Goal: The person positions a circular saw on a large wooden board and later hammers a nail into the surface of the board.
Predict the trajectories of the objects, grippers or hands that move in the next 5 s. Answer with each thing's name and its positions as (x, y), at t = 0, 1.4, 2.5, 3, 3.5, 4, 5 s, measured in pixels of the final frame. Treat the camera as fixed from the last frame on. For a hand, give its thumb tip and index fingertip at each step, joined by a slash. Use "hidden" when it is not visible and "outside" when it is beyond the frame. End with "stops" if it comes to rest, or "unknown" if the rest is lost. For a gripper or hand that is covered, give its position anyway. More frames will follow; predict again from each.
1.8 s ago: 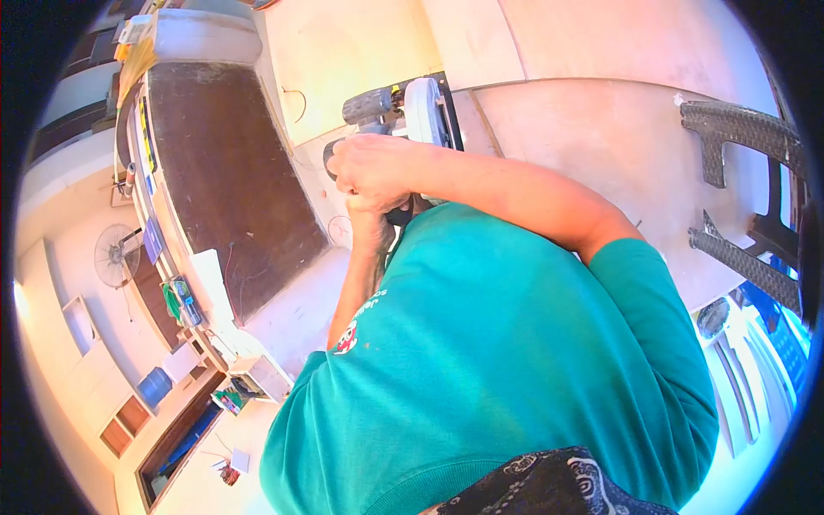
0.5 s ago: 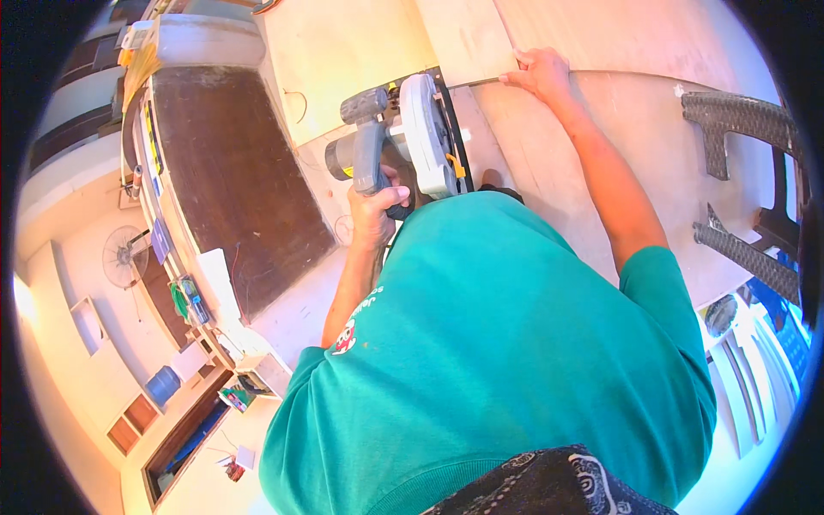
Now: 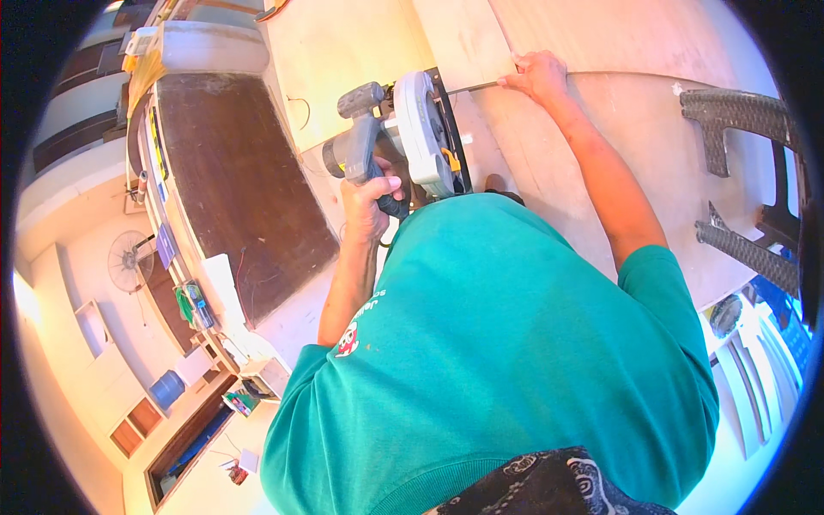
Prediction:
left hand: (392, 181)/(386, 166) (400, 180)/(392, 162) (391, 178)/(387, 159) (393, 183)/(390, 160) (394, 179)/(388, 158) (403, 174)/(393, 159) (413, 176)/(402, 160)
right hand: (498, 81)/(513, 62) (505, 89)/(506, 46) (495, 86)/(501, 43) (494, 88)/(499, 47) (492, 88)/(498, 48) (495, 86)/(500, 46) (504, 85)/(512, 45)

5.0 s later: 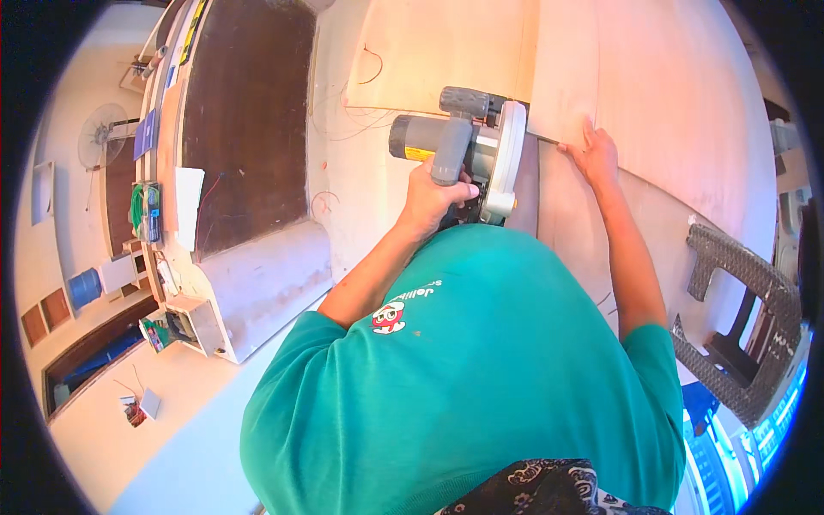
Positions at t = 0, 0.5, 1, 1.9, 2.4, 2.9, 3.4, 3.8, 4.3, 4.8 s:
grey circular saw: (474, 149) (474, 150) (470, 148) (468, 151) (469, 150) (469, 147) (470, 148) (471, 147) (468, 145) (430, 98)
left hand: (472, 190)/(465, 169) (474, 196)/(466, 176) (466, 187)/(458, 166) (463, 191)/(458, 174) (463, 192)/(456, 179) (466, 184)/(456, 168) (469, 185)/(457, 161) (469, 183)/(459, 159) (461, 173)/(454, 147) (417, 100)/(410, 83)

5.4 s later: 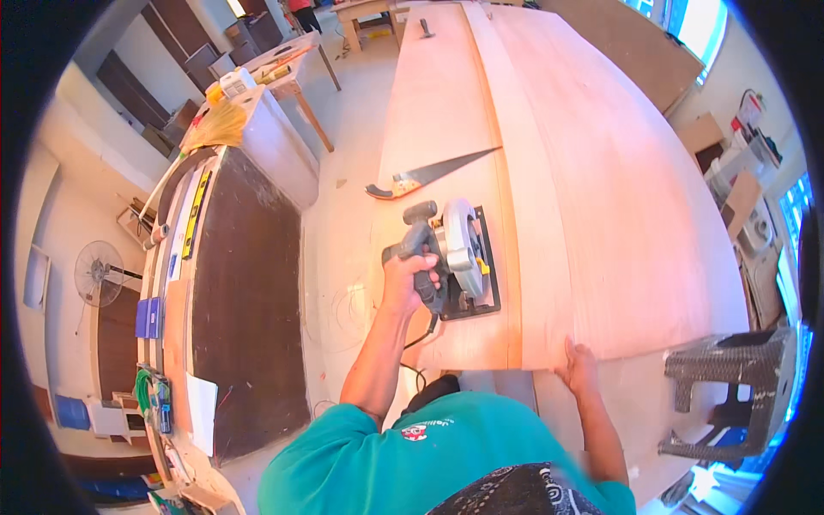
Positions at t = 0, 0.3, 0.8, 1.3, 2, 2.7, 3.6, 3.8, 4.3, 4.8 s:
left hand: (432, 260)/(427, 249) (425, 271)/(423, 256) (385, 267)/(389, 263) (386, 230)/(382, 225) (375, 311)/(369, 305) (341, 404)/(337, 402) (285, 316)/(281, 315) (258, 331)/(254, 335) (279, 269)/(277, 272) (320, 156)/(319, 159)
right hand: (553, 372)/(570, 336) (552, 375)/(568, 335) (552, 372)/(567, 334) (555, 370)/(573, 345) (545, 366)/(572, 341) (493, 396)/(524, 380) (384, 412)/(392, 419) (357, 342)/(371, 352) (403, 206)/(430, 206) (417, 191)/(438, 207)

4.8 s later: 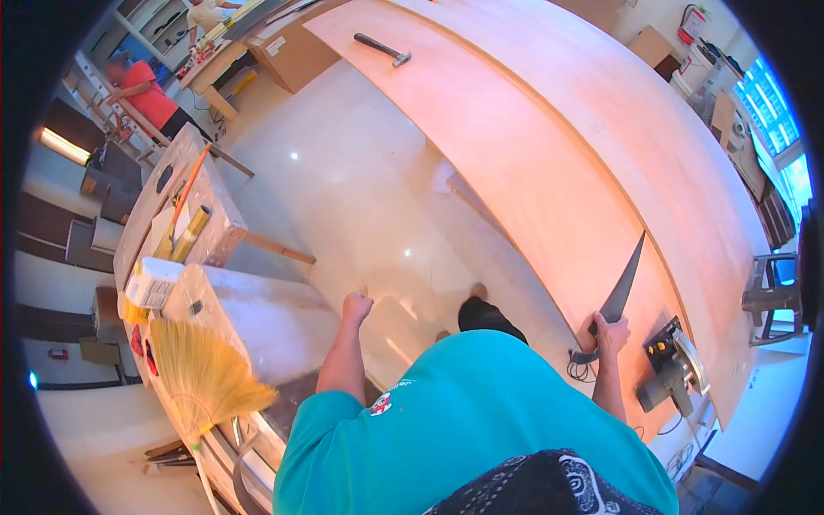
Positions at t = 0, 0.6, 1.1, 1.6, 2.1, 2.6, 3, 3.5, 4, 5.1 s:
hand saw with orange and black handle: (618, 296) (596, 276) (575, 205) (547, 104) (540, 107) stops
claw hammer with wooden handle: (382, 49) (382, 49) (382, 49) (384, 62) (433, 173) (502, 280) (556, 371) (609, 446) (636, 465) (668, 440)
left hand: (370, 300)/(366, 302) (364, 270)/(359, 275) (376, 64)/(376, 54) (384, 66)/(387, 64) (414, 181)/(423, 177) (482, 291)/(485, 282) (532, 370)/(532, 358) (590, 446)/(592, 434) (621, 473)/(621, 463) (659, 447)/(657, 444)
right hand: (597, 315)/(622, 320) (571, 287)/(590, 298) (552, 212)/(567, 223) (529, 110)/(563, 126) (480, 266)/(503, 270) (465, 369)/(475, 378) (481, 413)/(486, 419) (493, 485)/(488, 489) (577, 506)/(576, 507) (702, 415)/(702, 413)

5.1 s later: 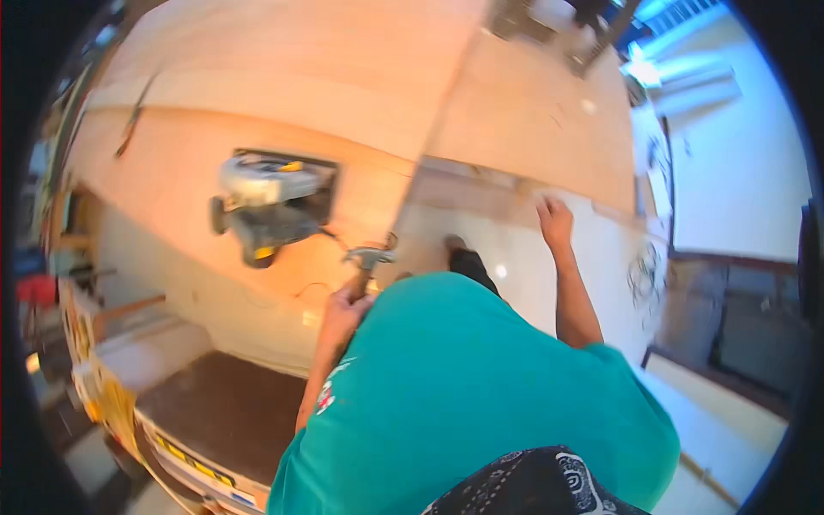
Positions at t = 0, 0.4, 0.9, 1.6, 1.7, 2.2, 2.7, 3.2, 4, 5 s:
claw hammer with wooden handle: (359, 279) (447, 226) (504, 178) (544, 151) (547, 148) (542, 144) (541, 148) (496, 183) (412, 212) (397, 176)
metal nail: hidden (558, 133) (555, 134) (560, 138) (559, 138) (558, 136) (555, 136) (552, 134) hidden (374, 120)
left hand: (376, 294)/(374, 291) (451, 258)/(445, 259) (499, 210)/(486, 213) (543, 163)/(524, 175) (545, 161)/(526, 173) (537, 159)/(518, 169) (536, 162)/(517, 171) (498, 205)/(479, 220) (435, 237)/(430, 252) (425, 200)/(421, 219)
right hand: (542, 211)/(546, 209) (574, 158)/(575, 157) (557, 143)/(561, 148) (557, 142)/(565, 152) (557, 142)/(565, 153) (555, 141)/(563, 152) (554, 141)/(560, 151) (557, 138)/(560, 141) (432, 110)/(423, 107) (376, 121)/(376, 119)

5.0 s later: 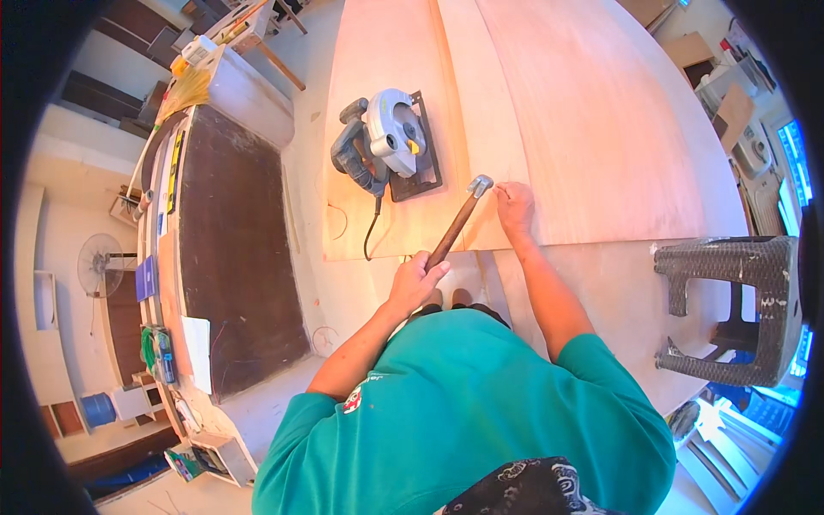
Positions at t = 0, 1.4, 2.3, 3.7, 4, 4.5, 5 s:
claw hammer with wooden handle: (453, 232) (460, 204) (463, 225) (469, 226) (470, 225) (469, 219) (542, 274)
left hand: (445, 265)/(432, 272) (454, 241)/(443, 253) (455, 252)/(438, 255) (459, 250)/(447, 249) (463, 251)/(447, 255) (462, 249)/(445, 254) (483, 263)/(475, 246)
right hand: (497, 189)/(499, 188) (505, 197)/(511, 183) (524, 203)/(535, 186) (526, 205)/(536, 187) (526, 204)/(536, 185) (525, 202)/(535, 185) (552, 259)/(546, 255)

